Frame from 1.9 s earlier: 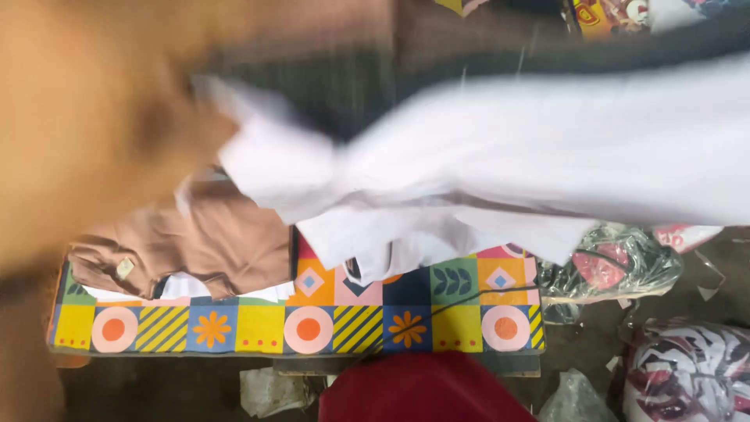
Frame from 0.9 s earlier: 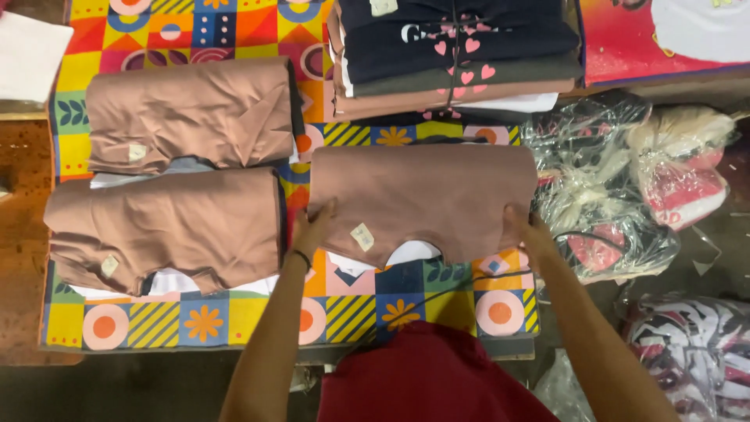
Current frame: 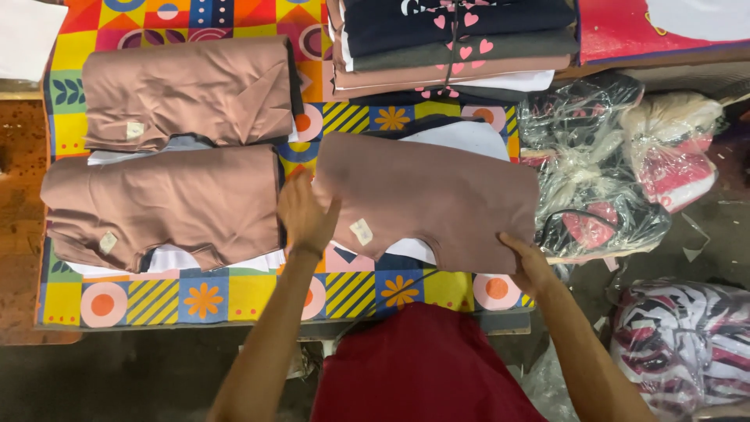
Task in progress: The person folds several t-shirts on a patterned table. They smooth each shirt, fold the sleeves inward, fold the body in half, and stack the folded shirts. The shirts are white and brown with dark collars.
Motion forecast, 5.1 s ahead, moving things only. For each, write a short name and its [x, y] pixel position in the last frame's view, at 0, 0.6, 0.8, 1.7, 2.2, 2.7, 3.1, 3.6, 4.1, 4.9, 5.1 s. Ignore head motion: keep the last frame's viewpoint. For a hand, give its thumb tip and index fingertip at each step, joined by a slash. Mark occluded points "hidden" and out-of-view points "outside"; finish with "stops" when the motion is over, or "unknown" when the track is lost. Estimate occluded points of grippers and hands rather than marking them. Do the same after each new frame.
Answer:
brown-topped stack of shirt panels: [425, 204] [438, 213] [439, 266] [421, 242] [318, 223] stops
white, navy and brown stack of shirt panels: [457, 137] [457, 137] [457, 137] [457, 137] [413, 96] [606, 88] [432, 229] [432, 236] [432, 236] [435, 233] [439, 233]
left hand: [337, 198]/[309, 172] [367, 194]/[363, 177] [360, 273]/[361, 231] [360, 242]/[351, 216] [418, 256]/[413, 222] [405, 218]/[420, 208] [355, 239]/[374, 231] [292, 270]/[293, 268] [374, 222]/[351, 206] [397, 213]/[379, 197] [396, 207]/[376, 196]
right hand: [499, 234]/[500, 226] [520, 227]/[528, 218] [546, 275]/[533, 262] [485, 149]/[506, 162] [475, 129]/[481, 118] [559, 225]/[616, 164] [363, 316]/[368, 266] [403, 233]/[400, 223] [414, 236]/[413, 229] [406, 223]/[408, 215] [407, 218]/[412, 211]

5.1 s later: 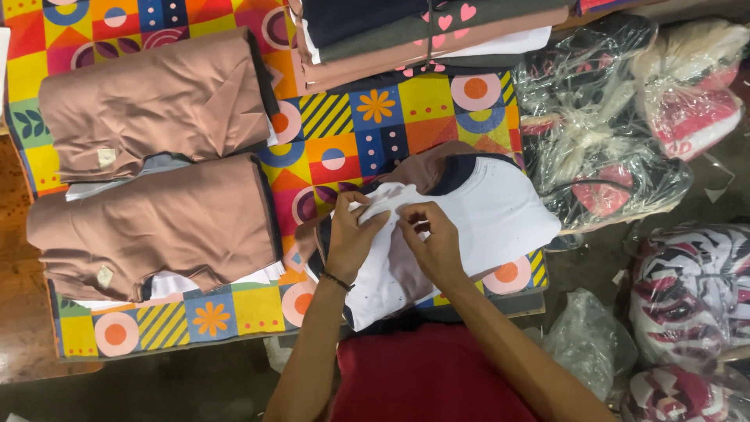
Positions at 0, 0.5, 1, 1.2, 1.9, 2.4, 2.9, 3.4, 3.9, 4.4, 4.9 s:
small cream sticker label: [394, 215] [397, 217] [394, 216] [391, 216] [395, 213] [415, 199] [425, 204] [439, 204] [467, 151] [460, 155] [452, 160]
left hand: [386, 211]/[364, 199] [382, 213]/[365, 207] [392, 216]/[369, 209] [395, 215]/[375, 209] [393, 212]/[373, 211] [383, 208]/[362, 208] [382, 208]/[362, 213] [384, 210]/[363, 214] [350, 203]/[334, 197] [350, 192]/[345, 181] [448, 158]/[441, 154]
right hand: [399, 221]/[404, 213] [403, 220]/[415, 202] [399, 221]/[412, 204] [402, 217]/[413, 208] [404, 215]/[406, 218] [419, 205]/[417, 209] [432, 206]/[429, 209] [450, 200]/[447, 203] [481, 154]/[482, 153] [504, 138]/[506, 137] [470, 153]/[469, 157]

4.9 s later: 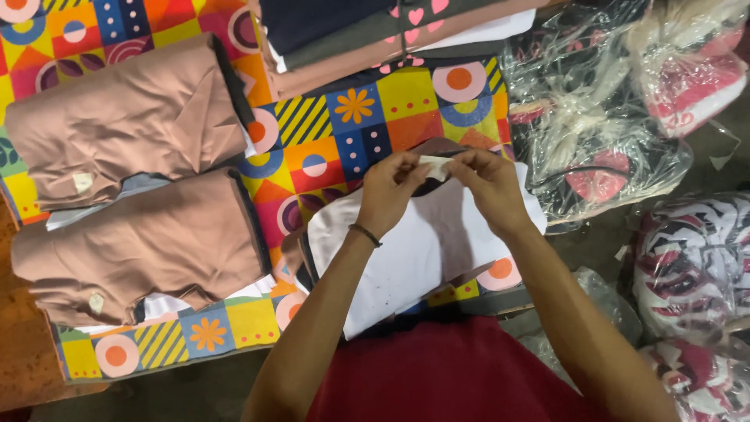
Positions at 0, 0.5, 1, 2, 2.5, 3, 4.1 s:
white, navy and brown stack of shirt panels: [422, 237] [422, 237] [427, 234] [417, 230] [402, 236] stops
small cream sticker label: [435, 166] [424, 166] [459, 183] [368, 224] [361, 254] [365, 267] hidden
left hand: [429, 166]/[423, 161] [418, 171]/[413, 177] [415, 226]/[393, 195] [378, 281]/[387, 270] [375, 296]/[389, 291] [373, 298]/[384, 294] [360, 280]/[372, 268]
right hand: [452, 159]/[452, 162] [444, 173]/[440, 176] [466, 183]/[468, 191] [379, 221]/[383, 215] [370, 254]/[368, 255] [379, 271]/[375, 269] [392, 289]/[370, 255]

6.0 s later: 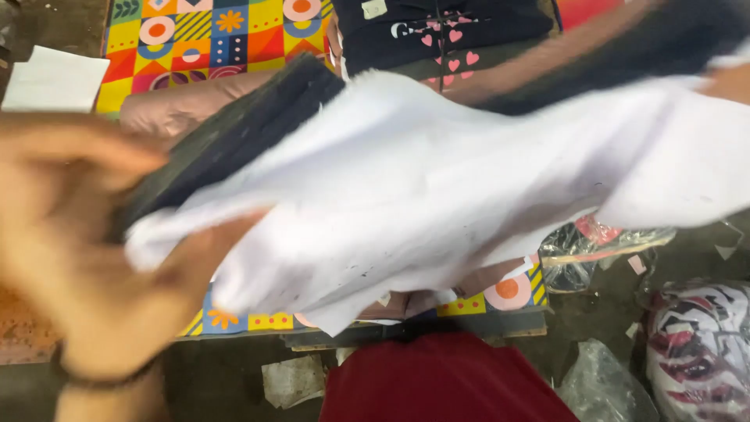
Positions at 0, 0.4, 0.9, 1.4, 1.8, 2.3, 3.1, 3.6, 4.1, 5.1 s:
brown-topped stack of shirt panels: [428, 300] [428, 300] [428, 300] [428, 300] [428, 300] [428, 300] [428, 300] [428, 300] [428, 300] [401, 230]
white, navy and brown stack of shirt panels: [434, 182] [418, 226] [418, 237] [417, 240] [420, 244] [425, 248] [429, 251] [423, 253] [434, 271] [395, 159]
small cream sticker label: hidden hidden [375, 284] [375, 284] [375, 284] [375, 284] [375, 284] [372, 305] [375, 317] [349, 190]
left hand: [254, 199]/[140, 156] [325, 198]/[308, 174] [377, 295]/[385, 287] [377, 314]/[386, 298] [396, 315]/[396, 311] [403, 273]/[399, 246] [358, 258]/[345, 221] [353, 274]/[348, 263] [356, 281]/[342, 258] [342, 246]/[331, 231]
right hand: [633, 90]/[632, 23] [496, 156]/[482, 137] [501, 273]/[483, 258] [497, 229]/[517, 223] [520, 226]/[529, 204] [436, 242]/[453, 205] [468, 218]/[473, 177] [491, 231]/[512, 206] [517, 260]/[515, 241] [482, 193]/[489, 191]

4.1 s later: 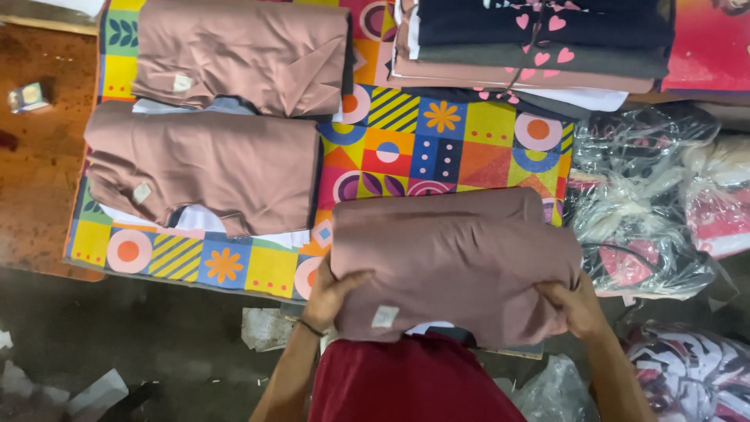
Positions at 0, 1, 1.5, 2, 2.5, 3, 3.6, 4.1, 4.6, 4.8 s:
brown-topped stack of shirt panels: [439, 203] [441, 251] [446, 271] [449, 132] [447, 149] [447, 149] [447, 149] hidden hidden hidden
white, navy and brown stack of shirt panels: [451, 277] [436, 143] [436, 143] [436, 143] hidden hidden hidden hidden hidden hidden
wrinkled brown stack of folded shirt panels: [243, 56] [243, 56] [243, 56] [243, 56] [243, 56] [245, 50] [235, 50] [363, 50] [463, 177] [467, 158]
small cream sticker label: [384, 316] [379, 167] [379, 167] hidden hidden hidden hidden hidden hidden hidden
left hand: [371, 274]/[358, 243] [356, 222]/[347, 203] [364, 269]/[351, 236] [365, 131]/[329, 127] [314, 142]/[300, 130] [147, 67]/[126, 64] [173, 60]/[165, 60] [208, 38]/[247, 37] [346, 134]/[344, 131] [329, 134]/[321, 137]
right hand: [540, 286]/[541, 264] [519, 204]/[524, 202] [525, 286]/[522, 276] [513, 137]/[528, 121] [479, 127]/[521, 100] [310, 31]/[354, 48] [228, 4]/outside outside [564, 198]/[565, 197] [535, 167]/[545, 173]

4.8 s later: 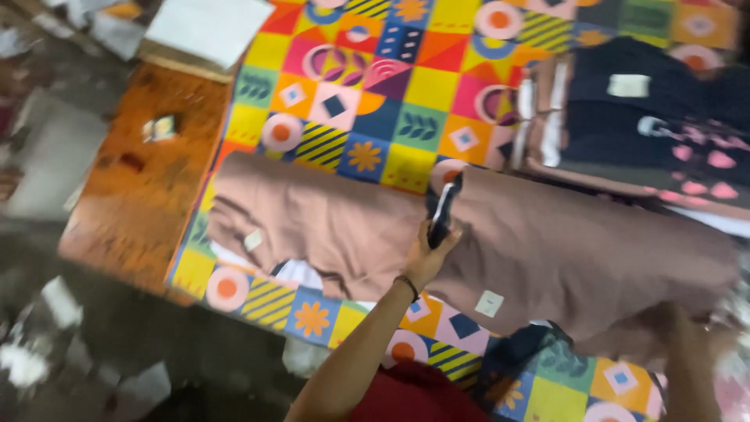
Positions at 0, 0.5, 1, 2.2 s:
wrinkled brown stack of folded shirt panels: [580, 264] [557, 244] stops
left hand: [456, 232]/[437, 224] [293, 258]/[308, 265] [263, 253]/[288, 263] [310, 229]/[321, 233]
right hand: [670, 301]/[677, 306] [502, 261]/[518, 248] [330, 307]/[339, 272] [312, 265]/[303, 238]

